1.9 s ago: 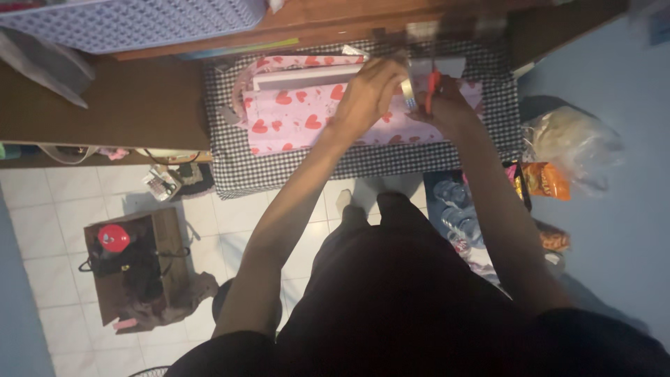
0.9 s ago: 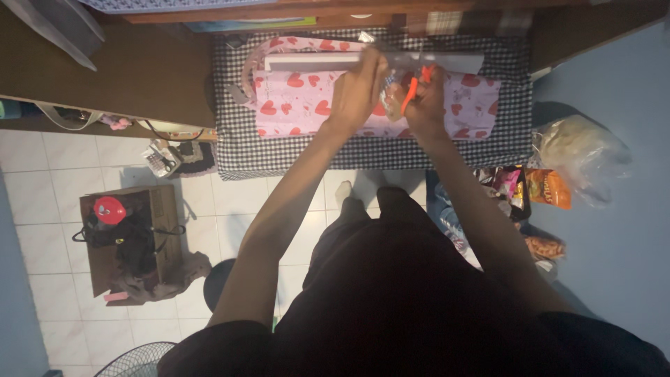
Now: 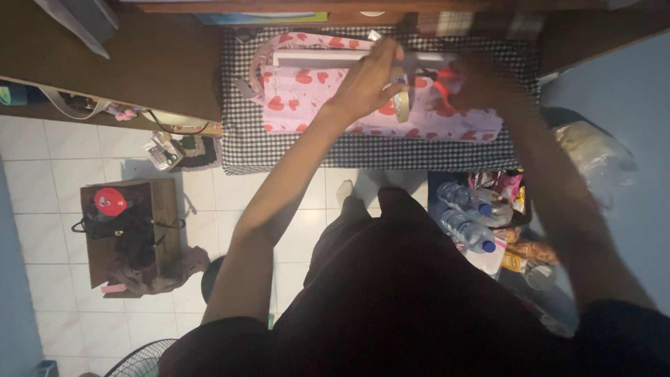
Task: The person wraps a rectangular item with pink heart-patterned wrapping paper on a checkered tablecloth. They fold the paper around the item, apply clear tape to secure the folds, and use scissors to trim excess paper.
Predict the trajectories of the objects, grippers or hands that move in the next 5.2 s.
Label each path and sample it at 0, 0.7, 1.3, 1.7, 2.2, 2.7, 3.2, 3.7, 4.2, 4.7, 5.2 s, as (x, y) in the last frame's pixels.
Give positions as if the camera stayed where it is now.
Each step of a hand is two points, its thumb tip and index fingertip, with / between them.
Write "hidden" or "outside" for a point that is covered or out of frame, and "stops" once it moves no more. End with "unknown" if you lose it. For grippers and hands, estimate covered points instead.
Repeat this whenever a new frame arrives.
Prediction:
orange-handled scissors: (435, 80) (424, 71) (486, 68) (512, 114) stops
roll of clear tape: (402, 104) (401, 107) (402, 106) (398, 108) (403, 106) (532, 108) (524, 113) (516, 117) stops
piece of clear tape: hidden hidden (402, 57) (400, 58) (397, 60) (394, 61) (401, 71) (416, 67) (426, 68) hidden hidden
left hand: (403, 88)/(397, 56) (405, 91)/(404, 57) (407, 91)/(398, 32) (397, 86)/(370, 15) (408, 85)/(386, 13) (393, 68)/(392, 37) (383, 71)/(399, 66) (399, 67)/(411, 66) (416, 65)/(423, 62) (420, 98)/(426, 72) (419, 95)/(417, 70)
right hand: (450, 100)/(447, 73) (450, 89)/(461, 69) (482, 83)/(492, 74) (507, 118)/(520, 117) (411, 114)/(411, 106) (510, 125)/(518, 116) (501, 104)/(499, 101) (416, 73)/(422, 70) (432, 71)/(432, 69) (458, 67)/(460, 39) (430, 80)/(441, 40)

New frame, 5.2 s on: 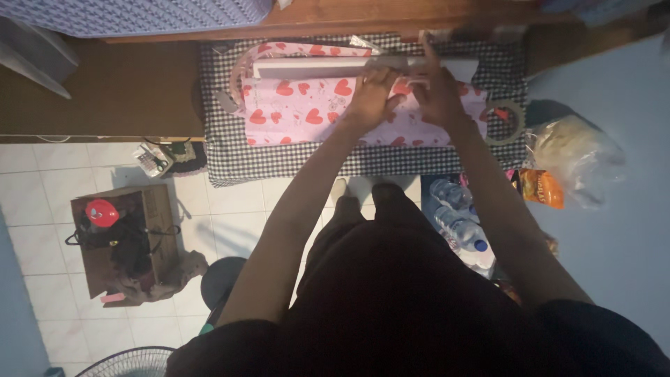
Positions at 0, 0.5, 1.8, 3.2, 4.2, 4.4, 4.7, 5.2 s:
pink heart-patterned wrapping paper: (364, 107) (365, 106) (366, 107) (356, 92) (363, 108) (362, 126) (361, 135) (358, 141)
left hand: (406, 101)/(403, 75) (406, 94)/(404, 73) (405, 94)/(400, 73) (328, 50)/(322, 44) (314, 85)/(317, 53) (313, 109)/(319, 90) (311, 143)/(325, 126) (318, 154)/(329, 140)
right hand: (417, 85)/(426, 45) (417, 69)/(416, 69) (417, 63)/(420, 60) (403, 61)/(402, 54) (415, 84)/(411, 61) (414, 104)/(410, 86) (416, 136)/(408, 129) (406, 157)/(403, 147)

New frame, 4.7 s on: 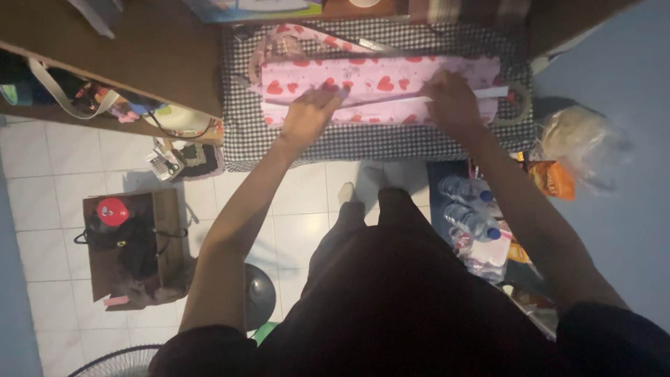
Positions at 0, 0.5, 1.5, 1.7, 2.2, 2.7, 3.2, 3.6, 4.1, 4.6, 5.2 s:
pink heart-patterned wrapping paper: (381, 91) (378, 94) (382, 80) (382, 82) (382, 80) (378, 80) stops
roll of clear tape: (505, 104) (505, 104) (505, 104) (505, 104) (505, 104) (505, 104) (505, 104) (501, 103) (481, 113) (374, 78) (378, 89)
left hand: (327, 112)/(342, 94) (333, 125)/(345, 109) (310, 134)/(320, 121) (271, 138)/(276, 133) (389, 102)/(402, 70) (363, 118)/(380, 96) (347, 127)/(359, 108) (344, 136)/(358, 111) (360, 139)/(362, 109) (387, 110)/(357, 73) (380, 110)/(359, 63)
right hand: (430, 103)/(422, 96) (420, 125)/(417, 114) (417, 109)/(408, 99) (420, 106)/(411, 98) (419, 107)/(410, 98) (441, 111)/(433, 95) (428, 118)/(417, 98) (469, 110)/(480, 96) (474, 138)/(479, 128) (387, 108)/(383, 96) (386, 97)/(377, 70)

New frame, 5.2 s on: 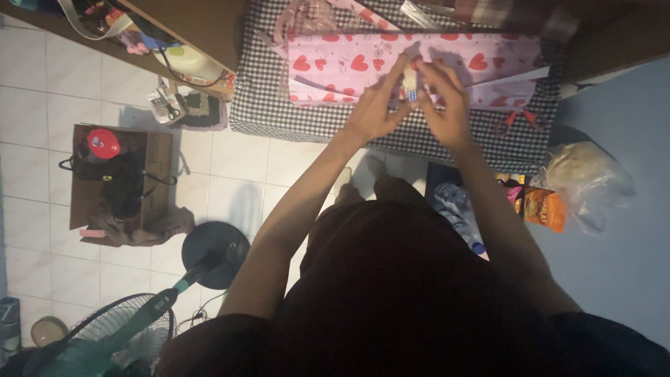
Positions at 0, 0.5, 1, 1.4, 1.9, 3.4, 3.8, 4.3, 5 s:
left hand: (412, 106)/(403, 52) (412, 106)/(407, 52) (413, 106)/(408, 52) (415, 104)/(407, 50) (416, 103)/(406, 47) (415, 93)/(401, 38) (411, 81)/(399, 46) (413, 70)/(406, 59) (414, 62)/(415, 56)
right hand: (423, 95)/(422, 64) (418, 91)/(415, 80) (418, 86)/(419, 82) (426, 81)/(427, 77) (418, 85)/(415, 77) (420, 83)/(420, 58) (420, 69)/(419, 66) (418, 57)/(417, 54) (524, 100)/(544, 81)

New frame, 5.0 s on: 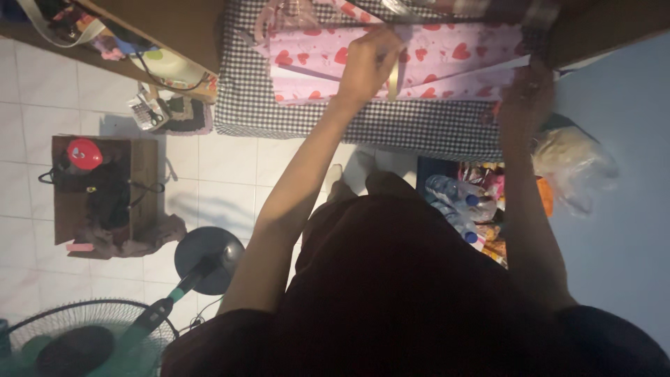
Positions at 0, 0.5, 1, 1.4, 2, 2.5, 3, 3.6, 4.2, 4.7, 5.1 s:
orange-handled scissors: (499, 108) (511, 105) (511, 151) (477, 82) (445, 57) (446, 57) (424, 69) (421, 67) (422, 65) (446, 61) (436, 73)
roll of clear tape: (395, 78) (402, 76) (402, 78) (405, 79) (405, 77) (403, 77) (396, 64) (393, 59) (392, 57) (404, 49) (400, 63)
piece of clear tape: hidden hidden hidden hidden hidden hidden (396, 8) outside outside outside outside
left hand: (401, 50)/(401, 44) (409, 63)/(402, 47) (417, 64)/(408, 42) (419, 69)/(414, 42) (415, 73)/(419, 40) (418, 67)/(418, 32) (407, 45)/(398, 9) outside outside (391, 52)/(395, 16) (396, 50)/(400, 39)
right hand: (511, 85)/(530, 66) (488, 119)/(510, 109) (493, 162)/(504, 167) (477, 118)/(488, 94) (453, 83)/(461, 57) (460, 75)/(473, 64) (396, 87)/(418, 62) (395, 84)/(416, 60) (393, 88)/(417, 69) (402, 73)/(433, 53) (399, 81)/(427, 61)

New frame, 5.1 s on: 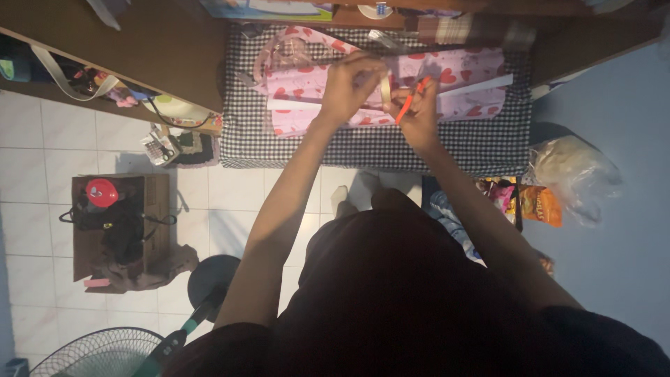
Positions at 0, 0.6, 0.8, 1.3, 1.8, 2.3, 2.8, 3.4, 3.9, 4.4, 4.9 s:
orange-handled scissors: (412, 94) (421, 78) (419, 78) (430, 84) (416, 76) (416, 74) (414, 79) (454, 84) (480, 135) (462, 142) (475, 132)
roll of clear tape: (385, 87) (391, 84) (389, 89) (387, 88) (388, 90) (389, 90) (390, 80) (426, 68) (495, 137) stops
piece of clear tape: hidden hidden hidden hidden hidden hidden (388, 42) (342, 44) (358, 62) (376, 67) (400, 66)
left hand: (379, 76)/(382, 66) (384, 69)/(382, 64) (391, 79)/(381, 56) (385, 85)/(385, 50) (388, 86)/(389, 47) (386, 87)/(391, 51) (387, 85)/(388, 39) (343, 41)/(345, 41) (356, 54)/(358, 54) (368, 73)/(371, 59) (395, 87)/(399, 60)
right hand: (387, 104)/(411, 84) (394, 88)/(417, 70) (394, 90)/(420, 70) (414, 105)/(429, 69) (429, 96)/(444, 65) (432, 89)/(448, 67) (397, 98)/(405, 64) (433, 92)/(458, 67) (476, 147)/(497, 135) (451, 122)/(475, 108) (395, 70)/(399, 64)

